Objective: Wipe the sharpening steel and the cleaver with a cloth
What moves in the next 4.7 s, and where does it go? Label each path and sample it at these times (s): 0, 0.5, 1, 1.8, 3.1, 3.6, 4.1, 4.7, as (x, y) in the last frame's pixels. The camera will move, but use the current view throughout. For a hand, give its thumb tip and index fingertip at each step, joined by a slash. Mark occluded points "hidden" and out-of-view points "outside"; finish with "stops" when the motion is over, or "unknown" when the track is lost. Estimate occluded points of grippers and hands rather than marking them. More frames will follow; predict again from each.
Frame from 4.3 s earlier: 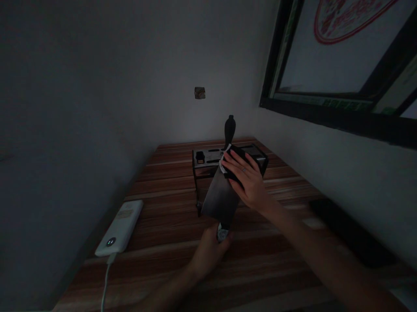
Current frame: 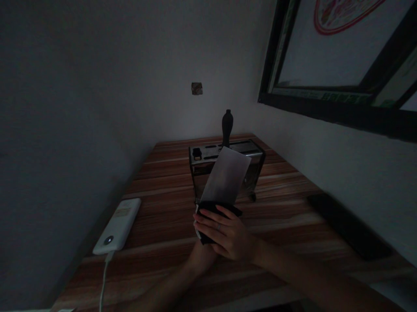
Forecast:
black cloth with white edge: (215, 221) (215, 221) (217, 209) (231, 156) (216, 221) (215, 221) (216, 215) (228, 170)
left hand: (220, 237)/(223, 226) (219, 237)/(224, 230) (225, 233)/(226, 232) (228, 228)/(225, 234) (219, 235)/(222, 233) (220, 237)/(223, 229) (225, 234)/(227, 229) (228, 228)/(225, 233)
right hand: (209, 245)/(195, 226) (210, 243)/(194, 225) (213, 229)/(197, 213) (226, 171)/(216, 154) (211, 243)/(195, 226) (210, 245)/(195, 227) (213, 234)/(197, 219) (223, 187)/(211, 171)

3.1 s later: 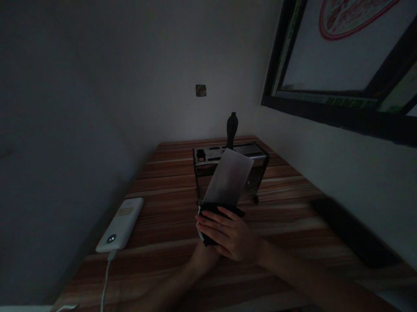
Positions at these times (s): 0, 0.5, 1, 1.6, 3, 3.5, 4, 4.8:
black cloth with white edge: (218, 223) (218, 223) (219, 216) (232, 172) (217, 223) (217, 223) (218, 217) (234, 160)
left hand: (221, 237)/(224, 235) (222, 239)/(224, 231) (227, 236)/(229, 231) (230, 231)/(227, 235) (223, 239)/(226, 234) unknown
right hand: (213, 245)/(198, 227) (212, 247)/(197, 228) (215, 236)/(200, 220) (226, 189)/(214, 172) (212, 244)/(196, 226) (212, 247)/(196, 229) (214, 236)/(198, 220) (229, 174)/(218, 158)

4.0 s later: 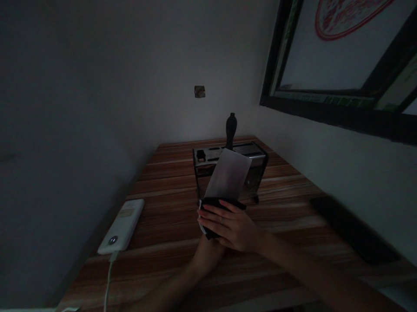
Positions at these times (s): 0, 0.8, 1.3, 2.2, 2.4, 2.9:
black cloth with white edge: (219, 217) (234, 159) (234, 161) (218, 224) (218, 224) (220, 214)
right hand: (215, 236)/(199, 220) (229, 174)/(218, 158) (228, 176)/(218, 160) (213, 249)/(198, 230) (213, 248)/(198, 229) (216, 235)/(201, 218)

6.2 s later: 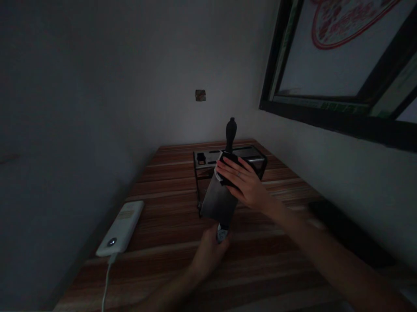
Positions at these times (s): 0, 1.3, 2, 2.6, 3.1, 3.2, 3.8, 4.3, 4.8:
steel cleaver with patterned handle: (222, 195) (223, 191) (223, 191) (218, 204) (222, 195) (222, 195) (224, 194) (224, 195) (227, 196)
black cloth with white edge: (231, 170) (218, 227) (218, 221) (228, 184) (235, 161) (236, 161) (282, 181) (299, 228) (284, 239)
left hand: (230, 233)/(227, 239) (223, 241)/(226, 235) (227, 238)/(227, 226) (230, 232)/(229, 237) (230, 233)/(226, 240) stops
right hand: (227, 186)/(215, 169) (212, 248)/(197, 230) (214, 244)/(199, 226) (223, 203)/(211, 186) (229, 176)/(220, 159) (230, 175)/(221, 158) (291, 178)/(282, 160) (316, 221)/(316, 215) (293, 225)/(288, 213)

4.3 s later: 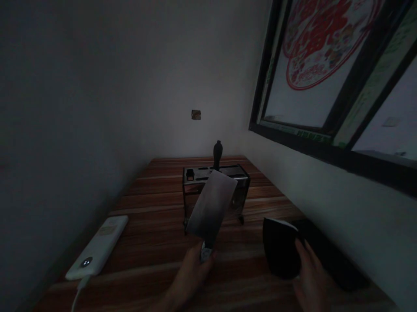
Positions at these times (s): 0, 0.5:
black cloth with white edge: (282, 247) (267, 260)
right hand: (296, 240)/(298, 234) (275, 244)/(272, 232)

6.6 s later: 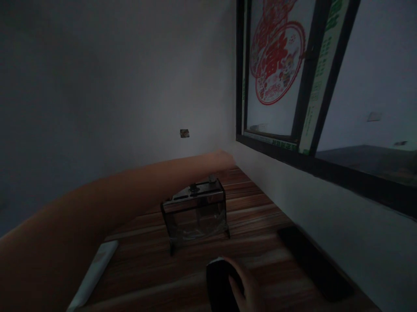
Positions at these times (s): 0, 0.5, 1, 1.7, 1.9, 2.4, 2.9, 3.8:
steel cleaver with patterned handle: (212, 206) (210, 198) (210, 198) (210, 198) (210, 198) (210, 198) (211, 197) (244, 182)
black cloth with white edge: (223, 284) (244, 272) (258, 249) stops
black and steel knife rack: (195, 213) (195, 213) (195, 213) (195, 213) (195, 213) (196, 211) (196, 210) (231, 194)
left hand: (223, 179)/(229, 174) (213, 257)/(223, 256) (190, 268)/(197, 266) (163, 220)/(160, 207) (174, 222)/(169, 203) (172, 224)/(174, 203) (172, 221)/(172, 200) (210, 200)/(206, 182)
right hand: (232, 275)/(225, 259) (249, 257)/(242, 246) (265, 241)/(257, 231) (261, 231)/(254, 222) (239, 218)/(236, 202) (224, 212)/(219, 192) (224, 210)/(218, 191) (257, 191)/(251, 181)

